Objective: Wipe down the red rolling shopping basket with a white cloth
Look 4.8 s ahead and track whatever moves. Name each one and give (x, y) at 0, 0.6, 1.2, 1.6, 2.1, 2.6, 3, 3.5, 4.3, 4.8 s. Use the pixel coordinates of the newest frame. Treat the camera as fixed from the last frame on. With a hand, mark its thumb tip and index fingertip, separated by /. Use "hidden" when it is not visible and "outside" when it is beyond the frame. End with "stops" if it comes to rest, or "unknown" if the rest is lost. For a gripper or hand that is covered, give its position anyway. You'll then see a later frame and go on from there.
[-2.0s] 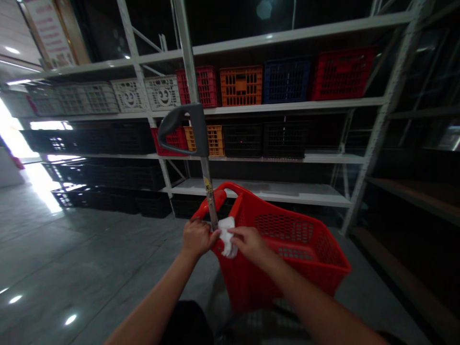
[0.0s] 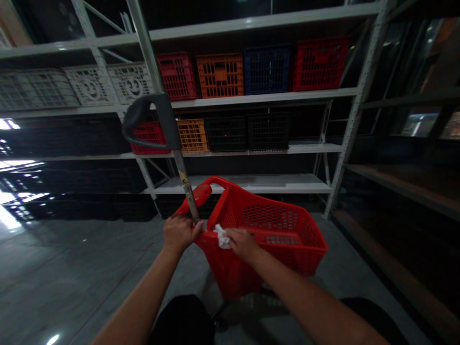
white cloth: (223, 237) (310, 243) (222, 231) (314, 241) (242, 231) (261, 233) (311, 234) (299, 245) (257, 294) hidden
left hand: (202, 222)/(191, 226) (207, 220)/(194, 225) (205, 218)/(194, 222) (205, 214)/(194, 219) (206, 215)/(195, 219) (206, 215)/(194, 220) (206, 215)/(195, 220) (212, 220)/(198, 204) (263, 294)/(263, 288) unknown
right hand: (229, 240)/(223, 238) (314, 248)/(310, 245) (228, 234)/(224, 233) (318, 244)/(312, 242) (247, 234)/(242, 233) (268, 238)/(261, 236) (322, 242)/(312, 239) (310, 256)/(304, 251) (270, 236)/(275, 238) (257, 210)/(259, 212)

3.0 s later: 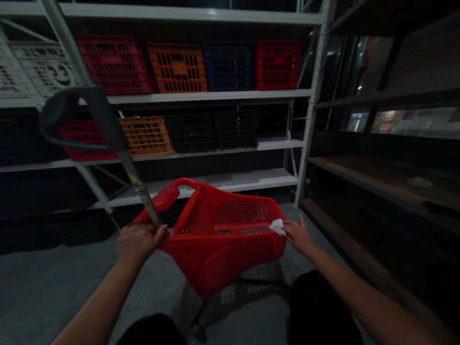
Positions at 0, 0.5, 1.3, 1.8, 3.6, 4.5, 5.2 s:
white cloth: (277, 227) (266, 240) (225, 300) hidden (219, 296) (222, 274) (237, 240)
left hand: (165, 227)/(152, 234) (170, 232)/(151, 217) (229, 299)/(231, 292) unknown
right hand: (287, 232)/(278, 232) (276, 249)/(270, 245) (236, 237)/(241, 239) (222, 213)/(224, 215) unknown

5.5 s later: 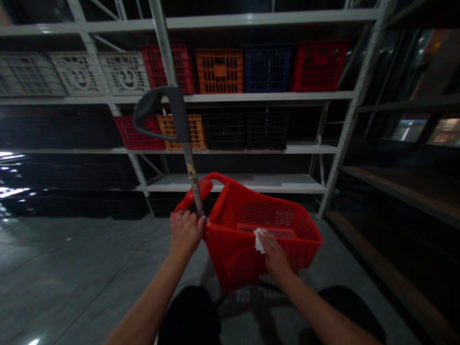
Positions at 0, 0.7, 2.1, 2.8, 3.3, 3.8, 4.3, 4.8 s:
red rolling shopping basket: (249, 232) (249, 229) (249, 227) (241, 219) (238, 217) (235, 217) (234, 217) (232, 220)
white cloth: (259, 240) (227, 228) (279, 237) (275, 253) (278, 249) (278, 245) (280, 240) (280, 232)
left hand: (205, 218)/(198, 222) (207, 216)/(200, 219) (205, 209)/(198, 210) (267, 239)/(266, 234) (258, 241)/(254, 240) (251, 240)/(249, 241) (247, 242)/(245, 244) (241, 245)/(239, 246)
right hand: (269, 251)/(256, 232) (236, 238)/(228, 222) (289, 248)/(275, 231) (284, 267)/(270, 252) (280, 260)/(270, 245) (282, 256)/(273, 241) (282, 252)/(274, 237) (285, 240)/(276, 228)

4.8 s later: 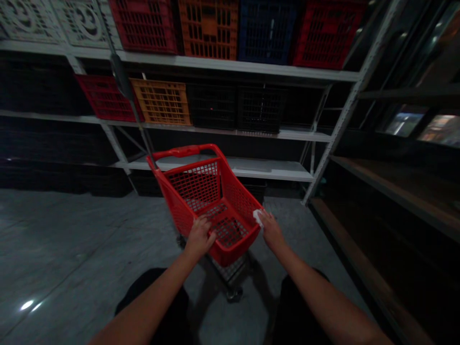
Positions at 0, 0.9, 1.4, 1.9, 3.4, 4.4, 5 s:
red rolling shopping basket: (209, 204) (198, 207) (199, 212) (205, 212) (217, 212) (213, 214) (214, 211)
white cloth: (258, 218) (242, 226) (240, 212) (245, 245) (229, 239) (221, 242) (233, 213)
left hand: (215, 230)/(213, 230) (230, 237)/(223, 242) (231, 249)/(222, 256) (226, 257)/(216, 265) (208, 267)/(196, 258) (206, 255)/(202, 253) (218, 249)/(214, 246)
right hand: (262, 225)/(255, 214) (246, 232)/(239, 220) (241, 219)/(238, 207) (257, 257)/(242, 249) (236, 253)/(226, 241) (241, 252)/(228, 239) (231, 218)/(232, 207)

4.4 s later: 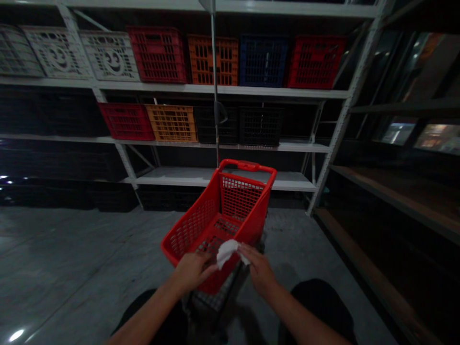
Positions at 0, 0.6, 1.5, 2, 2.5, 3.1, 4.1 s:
white cloth: (229, 252) (239, 223) (240, 228) (237, 230) (236, 230) (248, 221) (239, 227)
left hand: (216, 265)/(211, 264) (226, 260)/(222, 257) (226, 266)/(223, 261) (226, 266)/(223, 258) (226, 266)/(222, 257) (223, 269)/(219, 272) (215, 263)/(212, 270)
right hand: (249, 262)/(236, 249) (238, 228)/(238, 218) (245, 236)/(234, 229) (245, 235)/(236, 225) (242, 236)/(234, 228) (251, 226)/(244, 221) (247, 237)/(237, 230)

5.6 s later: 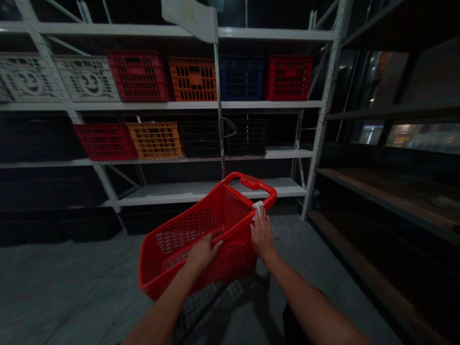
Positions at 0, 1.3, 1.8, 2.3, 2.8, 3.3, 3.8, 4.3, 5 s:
red rolling shopping basket: (208, 240) (201, 249) (195, 251) (199, 249) (199, 246) (198, 247) (196, 245) (198, 246) (200, 243)
white cloth: (258, 207) (269, 200) (254, 224) (253, 229) (258, 228) (254, 221) (257, 225) (271, 222) (270, 223)
left hand: (218, 243)/(213, 241) (203, 250)/(197, 257) (219, 250)/(214, 245) (219, 248)/(209, 251) (217, 248)/(207, 251) (217, 248)/(207, 252) (215, 248)/(208, 251) (212, 248)/(206, 250) (210, 248)/(212, 239)
right hand: (255, 221)/(258, 207) (273, 203)/(267, 202) (263, 220)/(255, 223) (249, 229)/(247, 233) (254, 223)/(250, 228) (256, 218)/(256, 222) (271, 251)/(257, 235) (269, 239)/(268, 225) (267, 227)/(268, 220)

